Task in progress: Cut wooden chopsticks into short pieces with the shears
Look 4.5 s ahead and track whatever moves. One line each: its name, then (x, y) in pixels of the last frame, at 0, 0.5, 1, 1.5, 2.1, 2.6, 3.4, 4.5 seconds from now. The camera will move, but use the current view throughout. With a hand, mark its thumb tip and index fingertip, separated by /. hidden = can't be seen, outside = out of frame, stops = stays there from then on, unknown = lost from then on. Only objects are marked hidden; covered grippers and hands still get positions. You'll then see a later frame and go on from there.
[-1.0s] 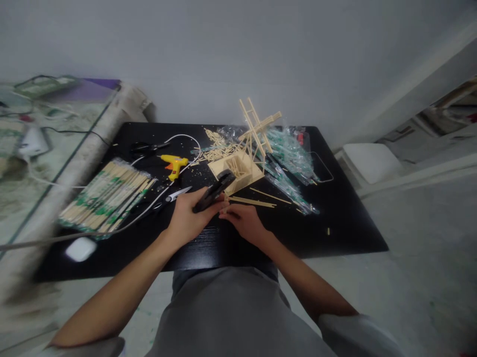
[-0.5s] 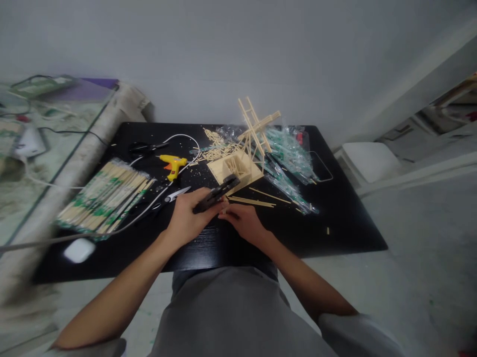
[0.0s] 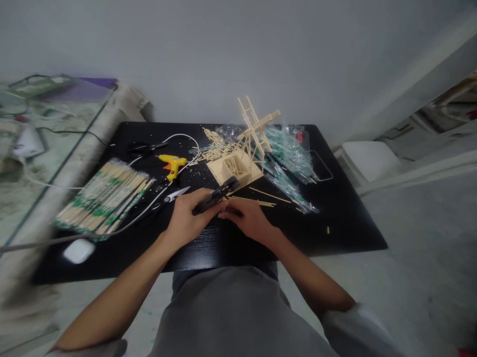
dark metal shears: (215, 196) (211, 193) (196, 200) (202, 206) (202, 209) (202, 211) (198, 210) (211, 221)
single wooden chopstick: (224, 208) (223, 211) (223, 211) (223, 212) (222, 213) (223, 212) (225, 222) (228, 218)
left hand: (224, 204)/(221, 205) (223, 204)/(220, 204) (182, 210)/(186, 190) (188, 214)/(193, 195) (176, 217)/(186, 211) (176, 215)/(186, 207) (202, 218)/(195, 214) (215, 226)/(204, 230)
right hand: (218, 215)/(218, 213) (220, 211)/(219, 214) (218, 211)/(218, 214) (217, 212)/(221, 215) (218, 212)/(221, 216) (219, 213)/(222, 217) (256, 195)/(255, 197) (226, 217)/(225, 226)

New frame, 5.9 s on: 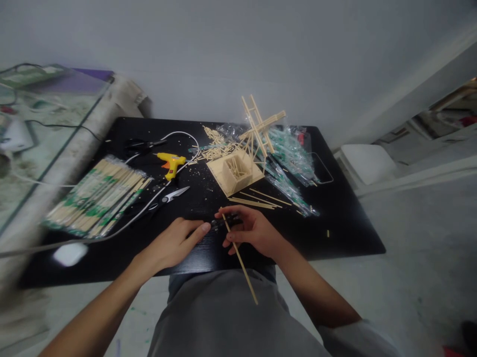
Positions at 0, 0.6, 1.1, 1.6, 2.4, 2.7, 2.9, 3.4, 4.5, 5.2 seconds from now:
dark metal shears: (211, 226) (210, 227) (192, 201) (208, 191) (202, 197) (206, 197) (200, 191) (207, 186) (214, 194) (206, 190)
single wooden chopstick: (239, 256) (241, 257) (237, 261) (238, 249) (239, 236) (237, 233) (236, 231) (240, 226) (234, 223) (234, 215)
left hand: (212, 224)/(199, 246) (208, 226)/(193, 246) (210, 214)/(210, 216) (218, 205)/(213, 207) (222, 209)/(220, 215) (225, 213)/(221, 220) (211, 203)/(209, 208) (205, 198)/(205, 197) (224, 213)/(219, 219) (219, 208)/(214, 212)
right hand: (227, 240)/(222, 212) (226, 239)/(222, 209) (222, 242)/(215, 217) (226, 234)/(222, 214) (226, 219)/(223, 224) (226, 222)/(226, 227) (225, 223)/(227, 229) (234, 223)/(231, 222) (229, 221)/(224, 221) (235, 218)/(231, 217)

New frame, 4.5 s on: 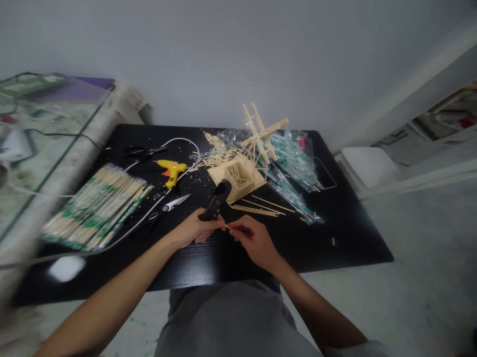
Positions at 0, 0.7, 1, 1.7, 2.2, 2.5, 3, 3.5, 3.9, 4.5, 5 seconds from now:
dark metal shears: (215, 202) (208, 198) (204, 193) (197, 190) (202, 191) (203, 192) (201, 191) (202, 192) (202, 192) (207, 207) (203, 216)
single wooden chopstick: (237, 232) (237, 224) (246, 216) (248, 212) (248, 215) hidden hidden hidden hidden hidden hidden
bunch of cut wooden chopsticks: (259, 207) (259, 207) (259, 207) (253, 208) (252, 211) (253, 216) (262, 198) (263, 219) (262, 222) (256, 221) (256, 220)
left hand: (226, 223)/(222, 228) (222, 217)/(216, 220) (218, 210)/(212, 212) (213, 202)/(207, 208) (214, 205)/(209, 209) (214, 205)/(210, 211) (214, 205)/(210, 211) (214, 205)/(209, 211) (213, 204)/(210, 210) (210, 213)/(206, 212) (204, 225)/(191, 206)
right hand: (231, 230)/(227, 230) (238, 226)/(233, 225) (254, 217)/(249, 217) (259, 212)/(254, 209) (259, 215)/(250, 211) (260, 219)/(248, 214) (255, 207)/(258, 215) (247, 206)/(259, 227) (249, 207)/(259, 228) (233, 210)/(249, 228) (229, 211)/(249, 226)

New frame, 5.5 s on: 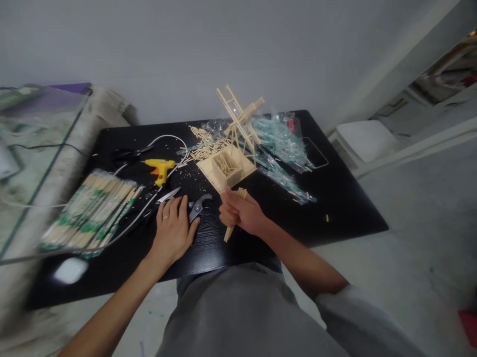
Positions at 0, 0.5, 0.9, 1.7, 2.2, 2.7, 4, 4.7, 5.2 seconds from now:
bunch of cut wooden chopsticks: (235, 214) (232, 206) (228, 218) (228, 219) (229, 219) (232, 216) (228, 212) (222, 208) (224, 212)
left hand: (198, 217)/(187, 198) (228, 233)/(227, 233) (227, 227)/(227, 223) (229, 225)/(226, 229) (229, 225)/(229, 227) (229, 226)/(231, 226) (231, 225)/(231, 227) (228, 221)/(227, 226) (224, 219)/(222, 226)
right hand: (226, 188)/(236, 211) (214, 200)/(214, 222) (205, 225)/(190, 231) (209, 225)/(189, 220) (219, 235)/(213, 218) (225, 221)/(217, 219) (218, 213)/(216, 209) (214, 213)/(211, 211) (216, 218)/(209, 216)

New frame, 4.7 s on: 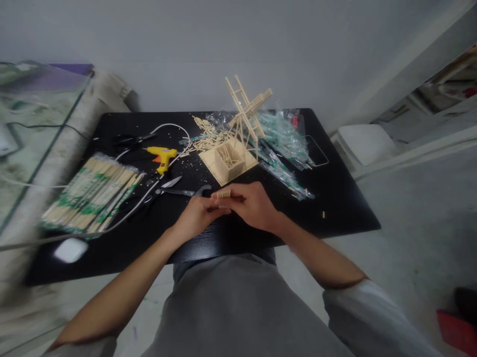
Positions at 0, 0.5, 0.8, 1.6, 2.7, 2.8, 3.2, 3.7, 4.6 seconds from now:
bunch of cut wooden chopsticks: (223, 197) (224, 202) (223, 202) (224, 201) (223, 202) (223, 202) (226, 207) (228, 204) (230, 202)
left hand: (228, 211)/(226, 216) (224, 209)/(221, 216) (224, 210)/(221, 216) (225, 210)/(223, 213) (224, 209)/(221, 216) (224, 210)/(222, 216) (233, 229)/(237, 227) (235, 227)/(235, 229) (238, 228)/(236, 231)
right hand: (216, 201)/(213, 199) (217, 207)/(210, 204) (217, 207)/(210, 205) (217, 205)/(211, 205) (217, 206)/(211, 206) (217, 206)/(211, 205) (216, 191)/(217, 191) (218, 189)/(220, 189) (222, 187)/(224, 187)

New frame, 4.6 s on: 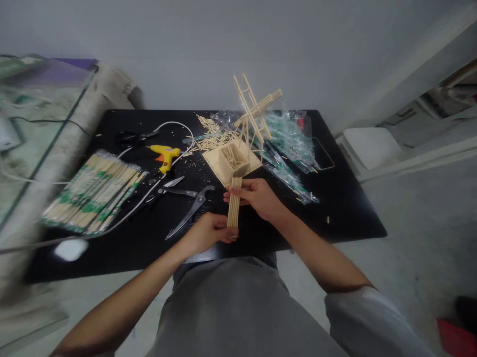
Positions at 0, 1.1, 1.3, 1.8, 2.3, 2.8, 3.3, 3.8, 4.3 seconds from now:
bunch of cut wooden chopsticks: (234, 205) (235, 210) (233, 212) (235, 209) (266, 202) (263, 191) (261, 186) (267, 185) (267, 185)
left hand: (240, 231)/(238, 233) (236, 245)/(241, 237) (237, 247)/(241, 239) (238, 247)/(243, 233) (148, 250)/(144, 261) (110, 195)/(103, 197) (110, 194)/(101, 201) unknown
right hand: (227, 189)/(228, 189) (227, 190)/(228, 191) (226, 193)/(227, 194) (227, 203)/(228, 204) (258, 199)/(264, 204) (266, 193)/(263, 194) (266, 188)/(258, 184) (243, 201)/(240, 199) (224, 204)/(225, 201)

